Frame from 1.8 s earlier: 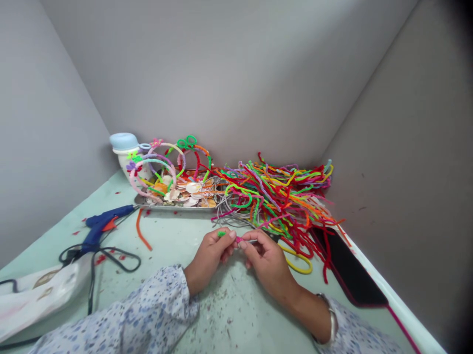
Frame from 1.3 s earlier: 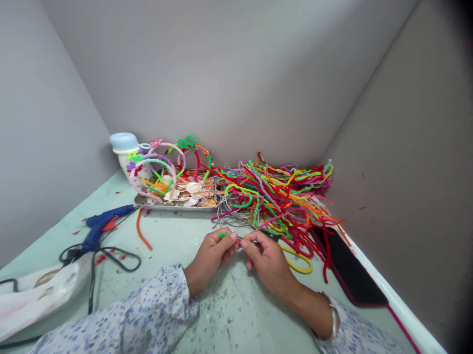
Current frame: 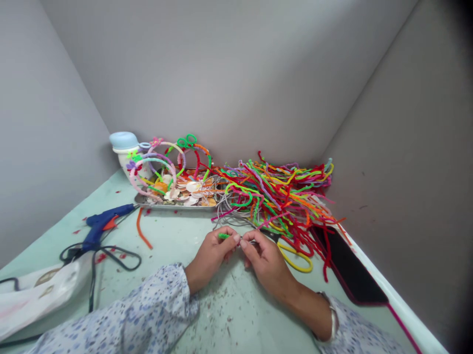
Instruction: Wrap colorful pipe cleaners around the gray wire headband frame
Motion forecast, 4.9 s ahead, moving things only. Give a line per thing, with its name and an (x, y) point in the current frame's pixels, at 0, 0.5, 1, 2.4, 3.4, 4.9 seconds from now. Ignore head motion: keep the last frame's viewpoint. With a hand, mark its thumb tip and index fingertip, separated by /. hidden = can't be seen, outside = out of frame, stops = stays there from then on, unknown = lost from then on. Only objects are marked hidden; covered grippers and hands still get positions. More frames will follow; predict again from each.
pink pipe cleaner: (269, 220) (267, 220) (267, 221) (267, 221) (265, 222) (242, 249)
left hand: (242, 236)/(236, 246) (242, 236)/(237, 246) (242, 237)/(238, 246) (243, 236)/(241, 245) (248, 240)/(246, 245) (243, 236)/(241, 243)
right hand: (242, 241)/(242, 247) (243, 242)/(244, 251) (243, 242)/(245, 251) (243, 241)/(248, 243) (250, 237)/(249, 236) (246, 245)/(242, 245)

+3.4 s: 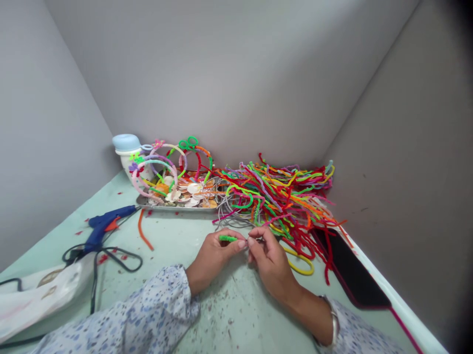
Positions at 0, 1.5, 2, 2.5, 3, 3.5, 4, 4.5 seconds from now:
pink pipe cleaner: (266, 224) (243, 251) (247, 252) (242, 252) (239, 262) (256, 270) (285, 289) (289, 293)
left hand: (249, 242)/(247, 247) (244, 238)/(242, 245) (244, 239)/(241, 244) (243, 236)/(241, 241) (243, 236)/(240, 238) (244, 238)/(241, 242) stops
right hand: (251, 239)/(250, 238) (247, 247)/(243, 247) (242, 253)/(243, 248) (249, 249)/(242, 247) (239, 257)/(239, 247) (243, 255)/(241, 248) (244, 252)/(243, 249) (246, 251)/(241, 249)

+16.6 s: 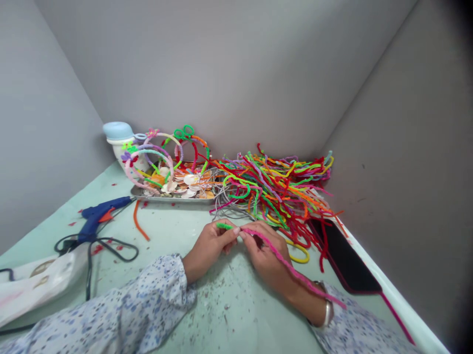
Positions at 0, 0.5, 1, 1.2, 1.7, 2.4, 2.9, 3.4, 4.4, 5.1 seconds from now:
pink pipe cleaner: (286, 264) (287, 262) (290, 257) (292, 254) (295, 246) (292, 237) (290, 235) (291, 235) (296, 227) (294, 229)
left hand: (242, 229)/(238, 238) (243, 230)/(239, 238) (244, 231)/(239, 240) (245, 232)/(238, 240) (245, 233)/(238, 241) (245, 233)/(238, 243) (246, 233)/(238, 241) (245, 233)/(238, 241) (246, 235)/(238, 243) (248, 238)/(241, 242)
right hand: (246, 233)/(239, 233) (246, 230)/(242, 237) (247, 227)/(243, 238) (246, 227)/(244, 239) (245, 228)/(244, 239) (244, 227)/(246, 240) (243, 227)/(244, 239) (244, 228)/(243, 238) (244, 227)/(247, 241) (244, 227)/(247, 242)

